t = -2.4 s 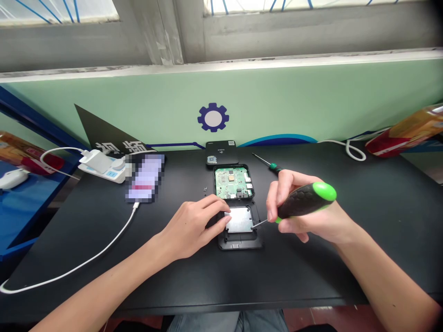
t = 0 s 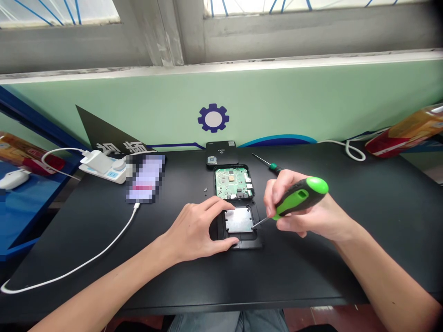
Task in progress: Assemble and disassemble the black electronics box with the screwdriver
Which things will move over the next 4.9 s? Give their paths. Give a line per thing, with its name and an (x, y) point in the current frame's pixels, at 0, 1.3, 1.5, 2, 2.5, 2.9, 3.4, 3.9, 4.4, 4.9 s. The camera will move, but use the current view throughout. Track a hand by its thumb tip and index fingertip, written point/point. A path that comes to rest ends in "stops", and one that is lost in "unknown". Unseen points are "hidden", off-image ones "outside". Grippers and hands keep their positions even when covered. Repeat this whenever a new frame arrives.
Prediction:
large lime-green and black screwdriver: (295, 200) (298, 203) (291, 202) (298, 210) (298, 200) (292, 203) (300, 206) (299, 201) (293, 204) (300, 204)
right hand: (277, 232)/(276, 203) (282, 231)/(277, 206) (279, 226)/(267, 210) (275, 238)/(272, 218) (272, 231)/(275, 210) (277, 226)/(267, 213) (278, 237)/(285, 208) (272, 235)/(276, 215) (277, 233)/(266, 223) (271, 236)/(275, 218)

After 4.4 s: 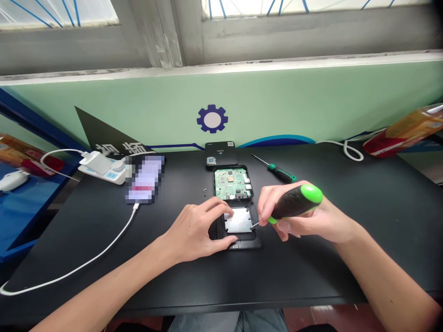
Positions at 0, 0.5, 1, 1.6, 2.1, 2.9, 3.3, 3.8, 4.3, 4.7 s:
large lime-green and black screwdriver: (291, 204) (297, 204) (286, 206) (297, 205) (300, 206) (298, 193) (304, 180) (305, 183) (301, 182) (292, 181)
tiny metal screw: (205, 195) (205, 195) (205, 195) hidden hidden hidden (228, 206) (228, 206) (227, 207) (229, 212)
left hand: (232, 236)/(233, 217) (233, 236)/(233, 217) (232, 236)/(233, 217) (222, 210)/(221, 199) (204, 195)/(204, 194) (209, 195)/(209, 198) (224, 209)/(226, 206) (227, 211)/(229, 206) (226, 209)/(227, 204) (228, 217)/(230, 207)
right hand: (275, 233)/(264, 223) (270, 236)/(273, 218) (272, 234)/(259, 220) (273, 242)/(278, 217) (272, 242)/(282, 216) (278, 212)/(274, 213) (312, 180)/(288, 194) (315, 183)/(291, 197) (304, 184)/(284, 194) (275, 184)/(265, 183)

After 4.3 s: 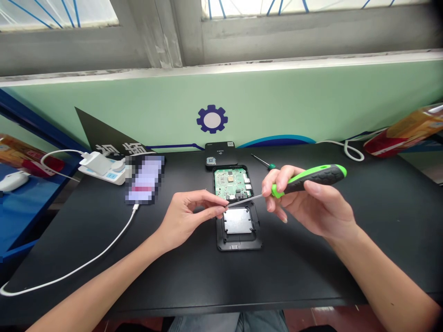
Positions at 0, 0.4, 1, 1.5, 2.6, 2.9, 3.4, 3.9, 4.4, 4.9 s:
large lime-green and black screwdriver: (300, 183) (292, 182) (277, 200) (258, 210) (234, 183) (231, 185) (240, 188) (238, 188) (243, 187) (241, 193)
tiny metal screw: (226, 207) (229, 213) (228, 220) (228, 221) (227, 219) (226, 219) hidden hidden hidden hidden
left hand: (226, 210)/(226, 205) (228, 217)/(229, 207) (228, 223)/(231, 211) (228, 223)/(228, 216) (227, 221)/(225, 217) (226, 223)/(224, 217) (230, 243)/(227, 221) stops
right hand: (303, 184)/(283, 195) (275, 184)/(265, 183) (262, 218)/(266, 196) (249, 230)/(241, 208) (230, 214)/(215, 191) (240, 176)/(218, 184) (226, 206)/(233, 193) (239, 189)/(224, 205) (235, 211)/(233, 207) (247, 205)/(229, 204)

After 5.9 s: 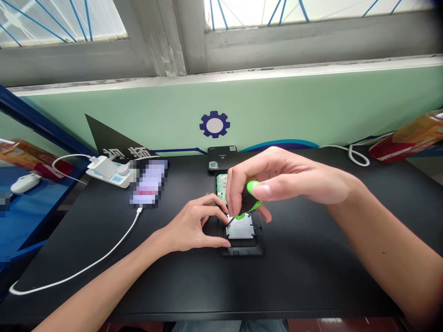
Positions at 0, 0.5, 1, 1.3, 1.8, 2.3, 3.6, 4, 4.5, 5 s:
large lime-green and black screwdriver: (246, 200) (248, 207) (244, 202) (243, 203) (248, 206) (246, 202) (246, 210) (246, 205) (245, 210) (249, 207)
right hand: (250, 205)/(241, 217) (252, 234)/(239, 209) (251, 221)/(237, 219) (254, 226)/(238, 206) (259, 244)/(237, 223) (252, 218)/(237, 222) (259, 232)/(236, 217) (256, 229)/(240, 221) (266, 240)/(238, 212) (268, 249)/(243, 222)

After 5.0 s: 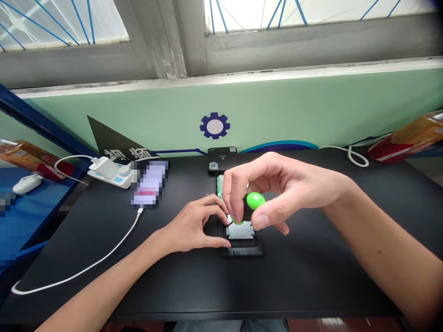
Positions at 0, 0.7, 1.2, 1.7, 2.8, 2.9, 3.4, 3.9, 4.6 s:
large lime-green and black screwdriver: (248, 207) (249, 213) (249, 206) (248, 213) (248, 205) (249, 203) (249, 205) (252, 217) (251, 210)
right hand: (266, 248)/(242, 221) (270, 249)/(245, 205) (266, 245)/(241, 221) (272, 249)/(242, 211) (259, 228)/(238, 223) (257, 235)/(238, 221) (266, 228)/(241, 228) (282, 257)/(248, 219) (276, 236)/(245, 227)

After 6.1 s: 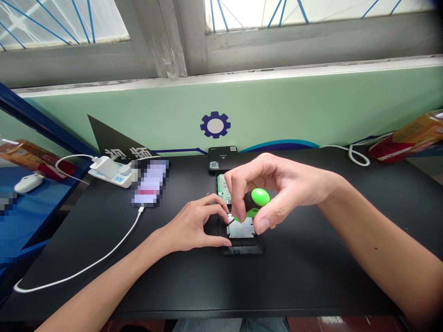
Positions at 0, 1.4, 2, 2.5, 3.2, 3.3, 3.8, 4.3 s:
large lime-green and black screwdriver: (251, 205) (256, 192) (267, 180) (331, 179) (339, 227) (337, 228) (311, 220) (305, 222)
tiny metal screw: hidden (208, 193) hidden hidden hidden hidden (211, 203) (216, 204)
left hand: (232, 246)/(226, 226) (208, 195)/(207, 191) (207, 193)/(207, 194) (205, 193)/(206, 197) (204, 195)/(204, 199) (204, 196)/(205, 199) (209, 202)/(209, 207) (213, 206)/(213, 206)
right hand: (271, 249)/(245, 220) (258, 229)/(246, 211) (264, 212)/(254, 201) (336, 167)/(325, 175) (341, 229)/(349, 236) (337, 230)/(343, 236) (312, 231)/(313, 232) (308, 231)/(303, 231)

